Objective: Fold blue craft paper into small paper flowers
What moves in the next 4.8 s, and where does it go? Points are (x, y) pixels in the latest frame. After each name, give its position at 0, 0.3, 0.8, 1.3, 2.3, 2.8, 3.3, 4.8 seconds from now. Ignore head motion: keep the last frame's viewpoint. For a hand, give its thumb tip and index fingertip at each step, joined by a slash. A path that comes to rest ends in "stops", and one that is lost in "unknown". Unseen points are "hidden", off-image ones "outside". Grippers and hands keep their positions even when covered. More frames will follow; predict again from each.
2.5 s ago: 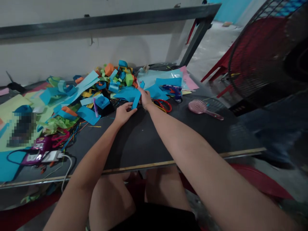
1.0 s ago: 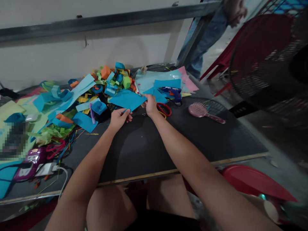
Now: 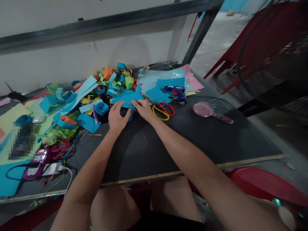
folded blue paper piece: (134, 103) (132, 101) (129, 105) (130, 112) (134, 114) (133, 114) (134, 115) (134, 128)
left hand: (130, 110)/(127, 104) (133, 110)/(131, 112) (132, 109)/(131, 115) (130, 107)/(126, 117) (131, 107)/(130, 108) (125, 110)/(134, 106) (123, 112)/(129, 108) (128, 121)/(131, 121)
right hand: (131, 100)/(133, 108) (132, 99)/(134, 110) (128, 107)/(129, 109) (132, 106)/(137, 112) (135, 108)/(138, 114) (135, 106)/(138, 113) (133, 108)/(137, 115) (137, 122)/(135, 123)

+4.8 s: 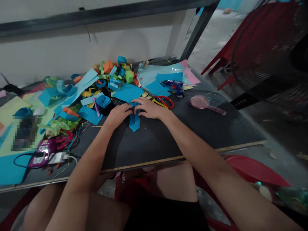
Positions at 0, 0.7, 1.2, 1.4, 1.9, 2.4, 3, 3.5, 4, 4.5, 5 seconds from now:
folded blue paper piece: (134, 120) (136, 117) (134, 117) (136, 117) (137, 121) (137, 120) (136, 117) (134, 111) stops
left hand: (129, 113)/(132, 113) (129, 114)/(132, 115) (128, 115)/(131, 114) (128, 116)/(131, 115) (128, 121)/(133, 119) (133, 123)/(134, 121) (136, 121)/(135, 120) (134, 121)/(133, 119) (132, 119)/(130, 119) (130, 120)/(132, 121) (129, 121)/(132, 122)
right hand: (137, 114)/(135, 115) (140, 113)/(137, 111) (140, 114)/(137, 116) (140, 115)/(138, 116) (140, 123)/(139, 123) (142, 117)/(138, 121) (140, 122)/(137, 123) (137, 118)/(137, 120) (138, 116)/(138, 119) (138, 118)/(138, 120) (138, 119)/(136, 120)

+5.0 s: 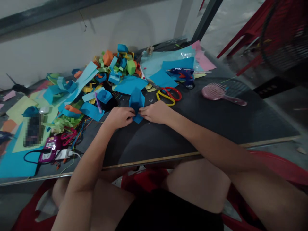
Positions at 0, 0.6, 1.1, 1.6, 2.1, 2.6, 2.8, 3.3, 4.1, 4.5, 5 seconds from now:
folded blue paper piece: (137, 105) (137, 104) (138, 108) (138, 104) (141, 101) (139, 98) (138, 98) (138, 101) (136, 105) (138, 110) (139, 113)
left hand: (131, 116)/(135, 117) (132, 118)/(135, 118) (127, 116)/(135, 116) (128, 114)/(135, 115) (130, 114)/(138, 111) (131, 113)/(138, 108) (132, 113)/(138, 108) (131, 112)/(136, 108) (126, 105)/(130, 98) (132, 109)/(134, 104) (135, 111)/(135, 107)
right hand: (141, 114)/(140, 115) (146, 114)/(139, 115) (150, 115)/(138, 115) (150, 111)/(138, 112) (151, 108)/(141, 108) (150, 105)/(139, 106) (148, 105)/(139, 106) (142, 106)/(138, 104) (145, 101)/(136, 97) (145, 101)/(138, 96) (140, 109)/(130, 103)

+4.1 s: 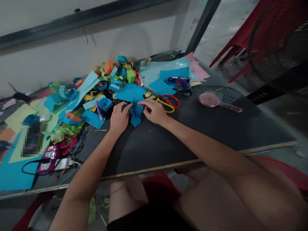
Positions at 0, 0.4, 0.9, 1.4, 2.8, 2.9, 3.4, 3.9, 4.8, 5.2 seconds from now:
folded blue paper piece: (136, 112) (139, 117) (140, 120) (139, 119) (135, 123) (135, 123) (140, 120) (144, 117) (135, 117) (134, 118)
flat blue paper sheet: (130, 93) (130, 93) (130, 93) (130, 93) (130, 93) (130, 93) (125, 85) (156, 81) stops
left hand: (127, 113)/(131, 105) (132, 116)/(134, 112) (136, 118)/(135, 114) (128, 116)/(135, 108) (139, 123)/(144, 123) (138, 123)/(144, 122) (136, 121)/(142, 116) (141, 121)/(143, 114) (127, 118)/(136, 114) (125, 118)/(132, 115)
right hand: (145, 108)/(137, 104) (145, 108)/(138, 103) (141, 116)/(131, 111) (142, 110)/(136, 105) (138, 110)/(134, 104) (136, 108)/(131, 101) (139, 96)/(136, 84) (163, 84)/(168, 75) (139, 113)/(131, 112) (140, 115)/(137, 117)

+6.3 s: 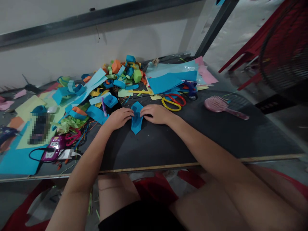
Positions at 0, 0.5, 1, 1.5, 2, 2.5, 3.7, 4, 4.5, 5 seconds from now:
folded blue paper piece: (137, 118) (139, 120) (140, 119) (140, 116) (138, 112) (137, 112) (137, 110) stops
left hand: (131, 117)/(135, 117) (136, 123)/(137, 119) (139, 122)/(139, 121) (140, 123)/(138, 120) (140, 121)/(134, 119) (138, 120)/(135, 120) (134, 118)/(132, 122) stops
right hand: (144, 116)/(139, 118) (140, 124)/(138, 123) (142, 122)/(140, 122) (143, 122)/(141, 122) (140, 118)/(143, 120) stops

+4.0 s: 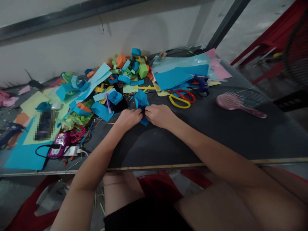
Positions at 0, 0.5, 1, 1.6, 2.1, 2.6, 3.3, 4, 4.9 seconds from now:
folded blue paper piece: (142, 105) (143, 106) (144, 106) (143, 105) (143, 106) (144, 107) (145, 111) (145, 111) (145, 108)
left hand: (138, 115)/(137, 118) (139, 116)/(137, 119) (139, 116)/(138, 119) (139, 116)/(138, 119) (142, 119)/(139, 118) (140, 120)/(138, 120) (140, 124)/(138, 123) (140, 121)/(137, 124) (143, 121)/(138, 121)
right hand: (148, 114)/(148, 117) (148, 115)/(148, 117) (148, 115)/(148, 117) (147, 115)/(148, 117) (148, 115)/(147, 117) (151, 117)/(148, 119) (154, 122)/(151, 125) (146, 124)/(150, 121) (149, 118)/(150, 118)

